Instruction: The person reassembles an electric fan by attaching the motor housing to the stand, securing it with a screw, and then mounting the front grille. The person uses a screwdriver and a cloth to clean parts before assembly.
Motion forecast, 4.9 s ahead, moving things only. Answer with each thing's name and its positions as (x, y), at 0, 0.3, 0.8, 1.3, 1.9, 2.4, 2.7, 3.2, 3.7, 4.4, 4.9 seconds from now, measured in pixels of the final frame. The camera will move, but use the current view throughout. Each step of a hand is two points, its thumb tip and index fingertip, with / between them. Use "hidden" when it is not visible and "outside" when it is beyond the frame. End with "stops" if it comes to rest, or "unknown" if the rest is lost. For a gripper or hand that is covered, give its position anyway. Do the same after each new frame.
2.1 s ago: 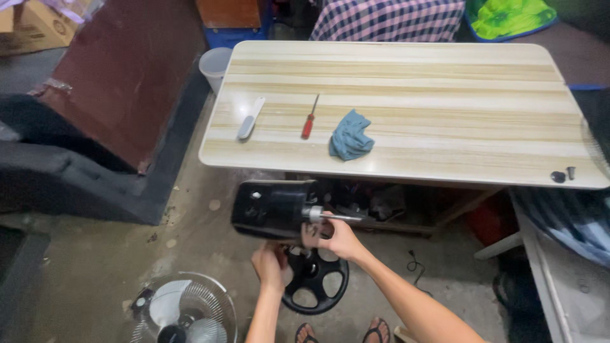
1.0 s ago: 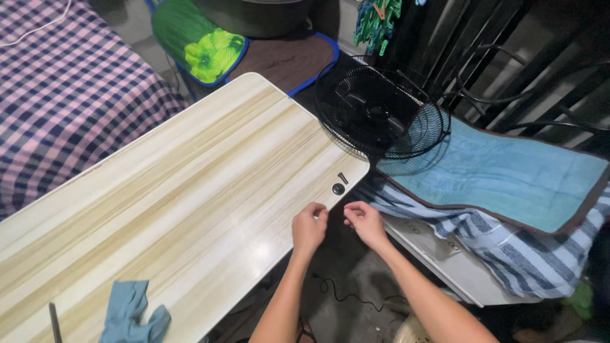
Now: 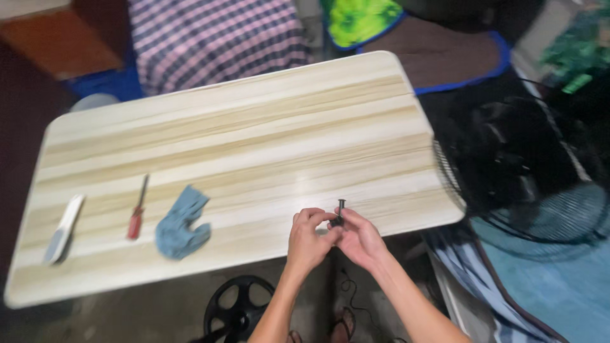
round black knob: (335, 222) (247, 258) hidden hidden hidden outside outside outside outside outside outside
small black pin: (341, 207) (217, 244) (75, 330) outside hidden hidden hidden outside stops
left hand: (335, 225)/(330, 215) (207, 244)/(207, 231) outside outside outside outside outside outside outside outside outside
right hand: (345, 211)/(338, 211) (225, 249)/(223, 251) outside outside outside outside outside outside outside outside outside

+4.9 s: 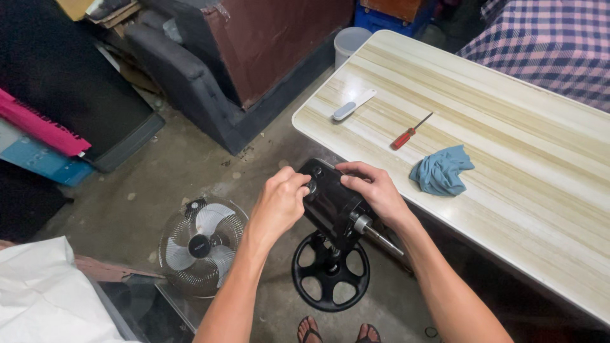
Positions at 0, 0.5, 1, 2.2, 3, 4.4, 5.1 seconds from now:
black fan motor head on stand: (334, 200) (328, 203) (326, 208) (317, 202) (319, 164) hidden hidden
left hand: (306, 187)/(309, 178) (305, 190)/(300, 183) (306, 193)/(306, 184) (345, 244)/(333, 226) (331, 214)/(329, 189) outside outside
right hand: (345, 182)/(337, 171) (346, 181)/(337, 171) (347, 183)/(340, 173) (336, 248)/(367, 205) (322, 213)/(353, 186) outside outside

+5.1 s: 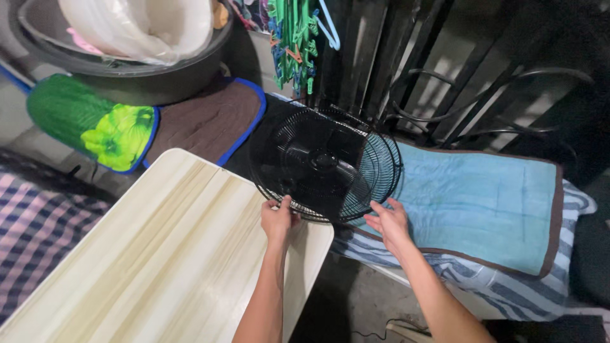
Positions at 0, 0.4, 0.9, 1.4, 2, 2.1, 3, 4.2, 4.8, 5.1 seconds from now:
black wire rear fan grille: (324, 164) (320, 163) (323, 171) (279, 222) outside outside outside hidden hidden hidden
black notched lock nut: hidden (282, 181) (284, 195) (239, 272) outside outside outside stops
left hand: (288, 196)/(277, 202) (286, 194)/(274, 194) (283, 209)/(273, 214) (239, 302)/(228, 307) outside outside outside outside outside outside
right hand: (373, 204)/(388, 199) (373, 203)/(380, 200) (377, 207)/(386, 202) (355, 232)/(348, 213) (275, 324)/(260, 294) (267, 324)/(256, 292) outside outside outside outside

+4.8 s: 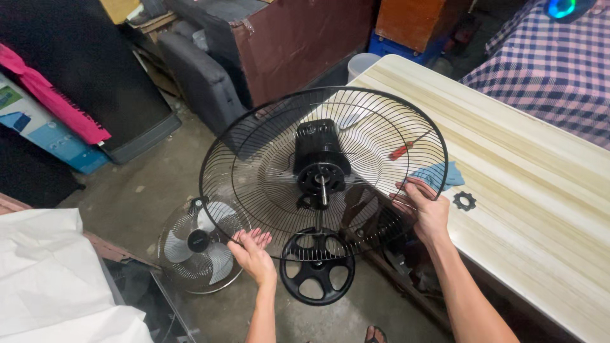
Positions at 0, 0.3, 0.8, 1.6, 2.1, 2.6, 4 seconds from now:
black wire rear fan grille: (321, 178) (321, 175) (320, 173) (319, 171) (311, 170) (302, 181) (321, 172)
black notched lock nut: (464, 201) (464, 201) (464, 201) (464, 201) (464, 201) (464, 201) (312, 204)
left hand: (244, 233)/(244, 231) (246, 231)/(247, 229) (237, 224)/(238, 220) (240, 217)/(236, 213) (374, 248)/(374, 246) (447, 236)/(452, 210) (321, 209)/(294, 177)
right hand: (409, 186)/(407, 180) (410, 181)/(408, 174) (397, 188)/(402, 181) (395, 186)/(401, 181) (396, 186)/(399, 182) (389, 186)/(390, 183) (404, 188)/(408, 184)

